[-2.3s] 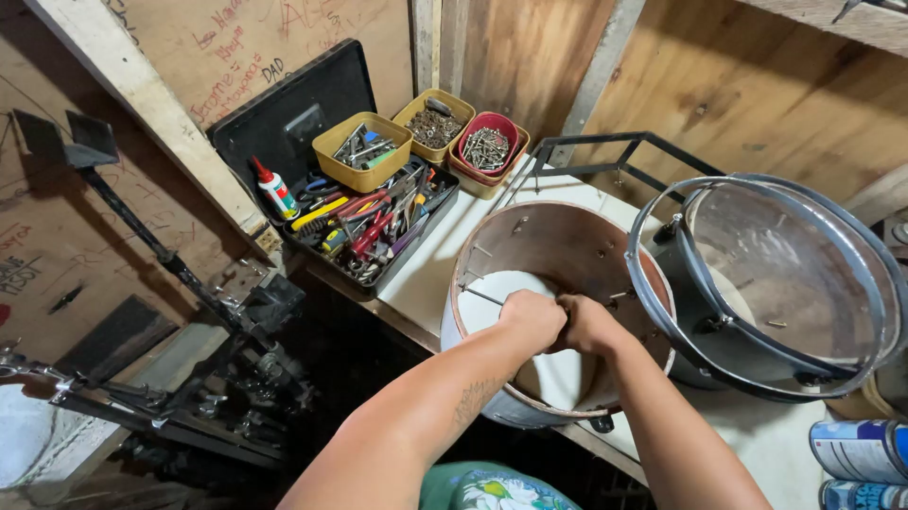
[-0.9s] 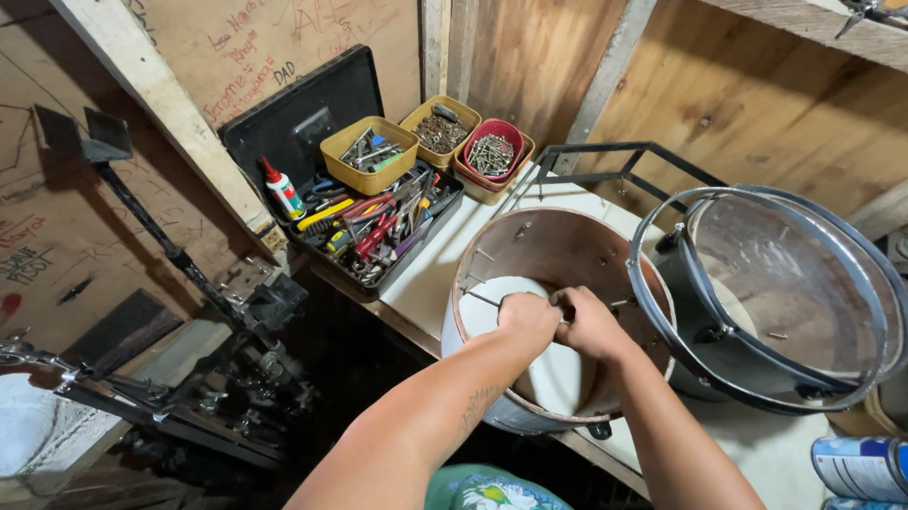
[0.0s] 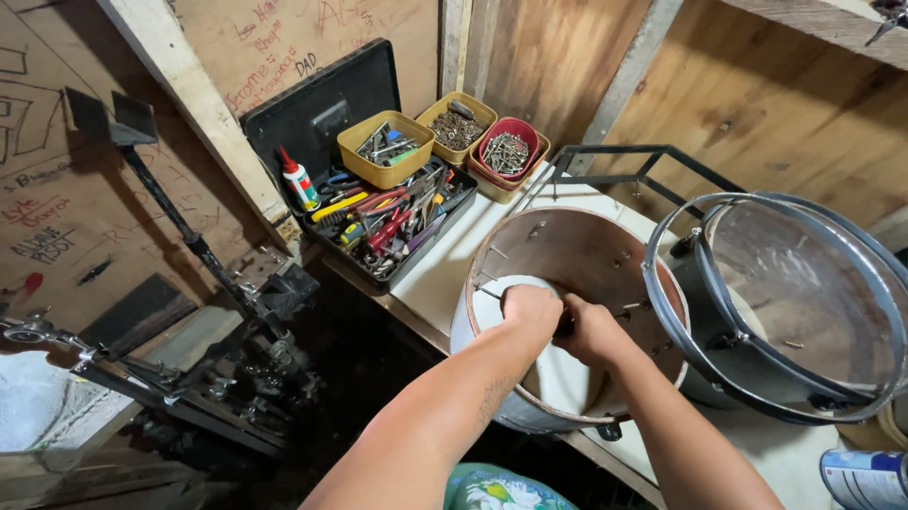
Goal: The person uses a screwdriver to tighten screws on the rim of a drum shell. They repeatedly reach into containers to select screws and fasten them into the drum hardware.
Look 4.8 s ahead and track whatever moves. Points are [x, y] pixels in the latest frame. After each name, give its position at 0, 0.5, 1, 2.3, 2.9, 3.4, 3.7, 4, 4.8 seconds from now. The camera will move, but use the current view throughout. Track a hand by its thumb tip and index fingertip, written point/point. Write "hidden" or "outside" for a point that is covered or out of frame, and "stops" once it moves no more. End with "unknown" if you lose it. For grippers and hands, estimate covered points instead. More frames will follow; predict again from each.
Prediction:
red-handled screwdriver: [494, 295] [495, 295] [499, 296] [499, 292] [508, 294] [541, 312] [539, 309] [540, 301] [537, 299]
small dark metal drum lug: hidden hidden hidden hidden hidden hidden [407, 329] [418, 307] [450, 289]
left hand: [542, 310]/[539, 318] [545, 310]/[540, 316] [553, 313]/[548, 318] [543, 309]/[544, 309] [570, 311]/[560, 289] [407, 319]/[408, 317] [414, 329]/[409, 320] [428, 308]/[422, 302] [444, 281]/[441, 274]
right hand: [551, 341]/[561, 317] [550, 335]/[559, 299] [556, 336]/[562, 302] [535, 352]/[546, 306] [581, 314]/[573, 304] [571, 307]/[567, 310] [570, 305]/[568, 307] [569, 292]/[569, 304] [574, 291]/[577, 294]

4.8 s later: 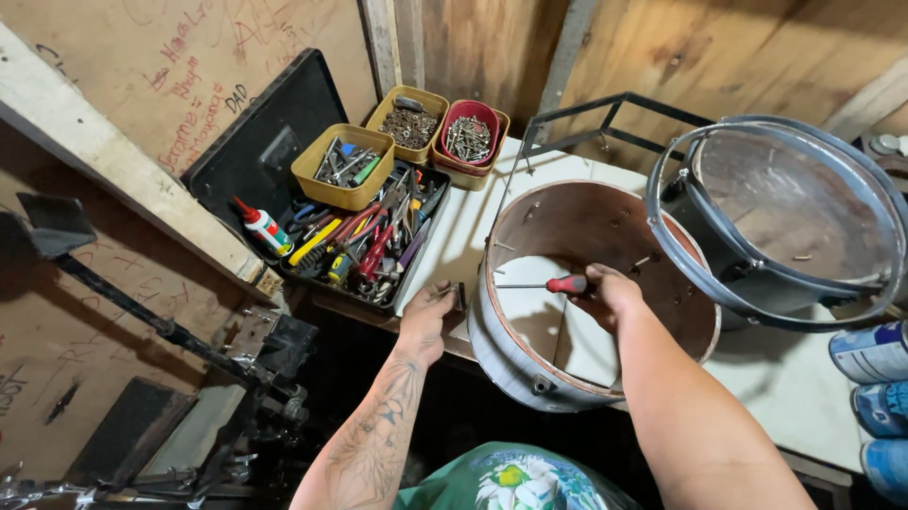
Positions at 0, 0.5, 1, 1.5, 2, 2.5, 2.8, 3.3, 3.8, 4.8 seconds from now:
small dark metal drum lug: [460, 296] [463, 284] [466, 280] [471, 274] stops
left hand: [452, 290]/[445, 283] [459, 283]/[454, 266] [465, 284]/[459, 264] [468, 283]/[462, 262] [466, 282]/[461, 261] [469, 281]/[465, 260] [473, 280]/[469, 260] [468, 276]/[477, 256] [466, 277]/[478, 258] [470, 283]/[478, 259]
right hand: [592, 267]/[591, 268] [590, 256]/[588, 263] [591, 261]/[596, 256] [591, 248]/[597, 254] [592, 245]/[597, 250] [598, 248]/[606, 241] [600, 250]/[600, 244] [594, 251]/[594, 248] [593, 253]/[592, 258] [587, 256]/[588, 265]

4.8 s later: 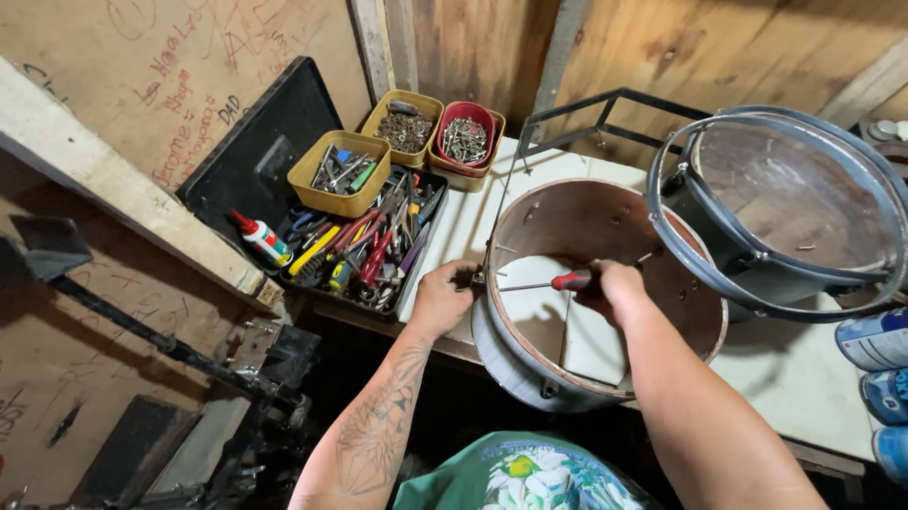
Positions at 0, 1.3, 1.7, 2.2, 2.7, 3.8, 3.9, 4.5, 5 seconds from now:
left hand: [472, 292]/[479, 267] [472, 290]/[475, 266] [473, 289]/[473, 266] [464, 291]/[462, 260] [462, 273]/[454, 281] [474, 294]/[478, 266] stops
right hand: [589, 259]/[590, 268] [589, 263]/[589, 268] [588, 265]/[588, 275] [592, 260]/[590, 268] [589, 262]/[590, 266] [570, 254]/[583, 265] [591, 262]/[585, 256] [591, 251]/[591, 265] [590, 265]/[581, 267]

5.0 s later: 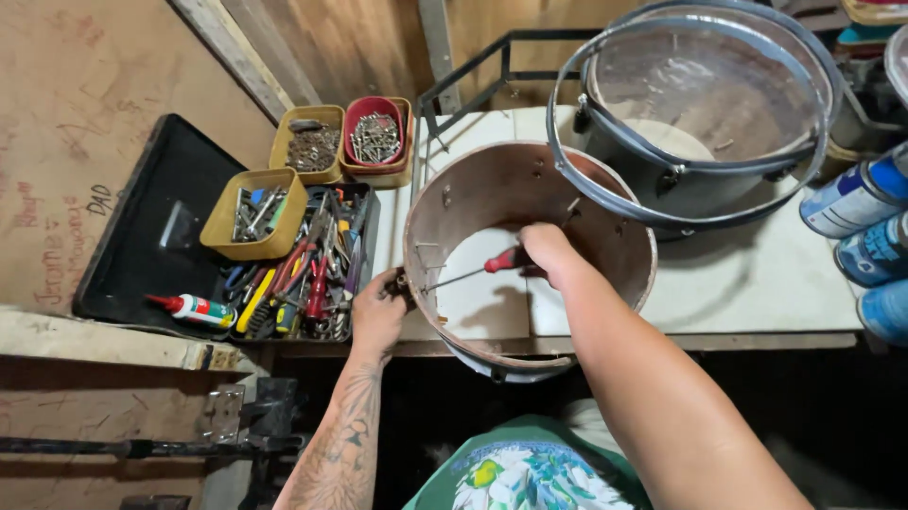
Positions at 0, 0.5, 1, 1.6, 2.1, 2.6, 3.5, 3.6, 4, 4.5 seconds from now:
left hand: [406, 296]/[401, 271] [401, 276]/[397, 271] [413, 273]/[395, 272] [402, 273]/[388, 272] [408, 275]/[392, 273] stops
right hand: [507, 238]/[507, 240] [514, 252]/[510, 240] [522, 231]/[525, 240] [525, 232]/[518, 240] [525, 240]/[519, 253] [519, 242]/[515, 243] [524, 244]/[518, 234] [525, 244]/[520, 231] [534, 248]/[521, 237] [523, 248]/[516, 233]

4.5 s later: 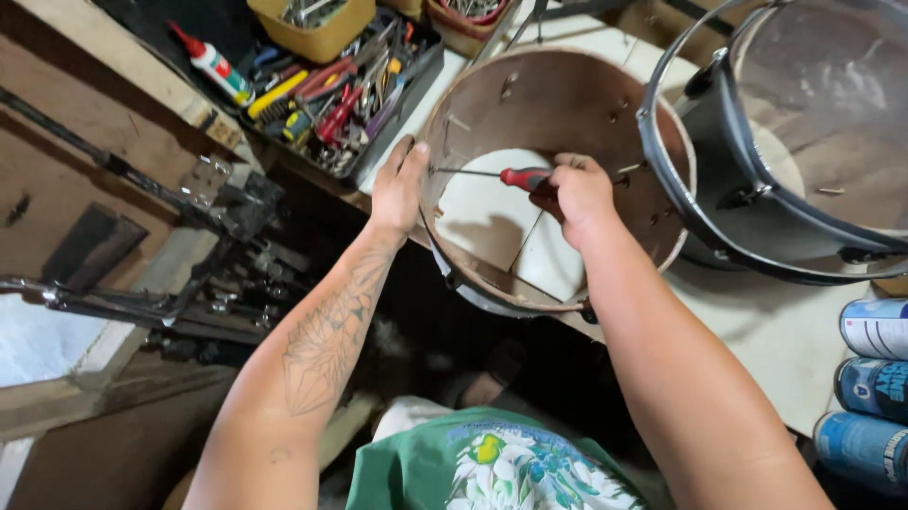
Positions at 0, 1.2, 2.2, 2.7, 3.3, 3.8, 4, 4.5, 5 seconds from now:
left hand: [423, 140]/[412, 136] [411, 163]/[418, 132] [413, 148]/[424, 122] [412, 144]/[423, 118] [407, 152]/[421, 124] [407, 155]/[419, 126] [405, 155]/[417, 127] [405, 158]/[420, 132] [408, 162]/[417, 127]
right hand: [551, 177]/[554, 160] [538, 163]/[547, 169] [553, 161]/[555, 170] [545, 166]/[549, 161] [543, 166]/[543, 159] [551, 162]/[550, 179] [551, 172]/[556, 154] [541, 171]/[543, 157] [539, 164]/[537, 173]

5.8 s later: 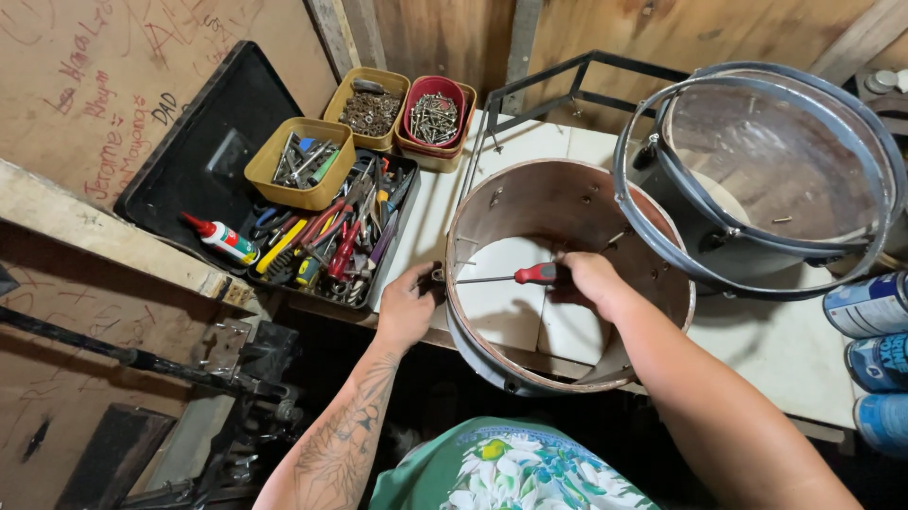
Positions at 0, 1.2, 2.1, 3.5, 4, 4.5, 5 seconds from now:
red-handled screwdriver: [519, 276] [519, 274] [655, 201] [784, 186] stops
left hand: [439, 291]/[432, 264] [435, 291]/[430, 267] [434, 295]/[432, 263] [375, 289]/[383, 265] [345, 160]/[350, 144] [349, 107]/[354, 98] [359, 108]/[359, 106]
right hand: [557, 255]/[550, 264] [551, 266]/[549, 255] [707, 212]/[703, 199] [798, 223]/[798, 227] [665, 223]/[671, 218] [540, 231]/[547, 226] [544, 233]/[551, 231]

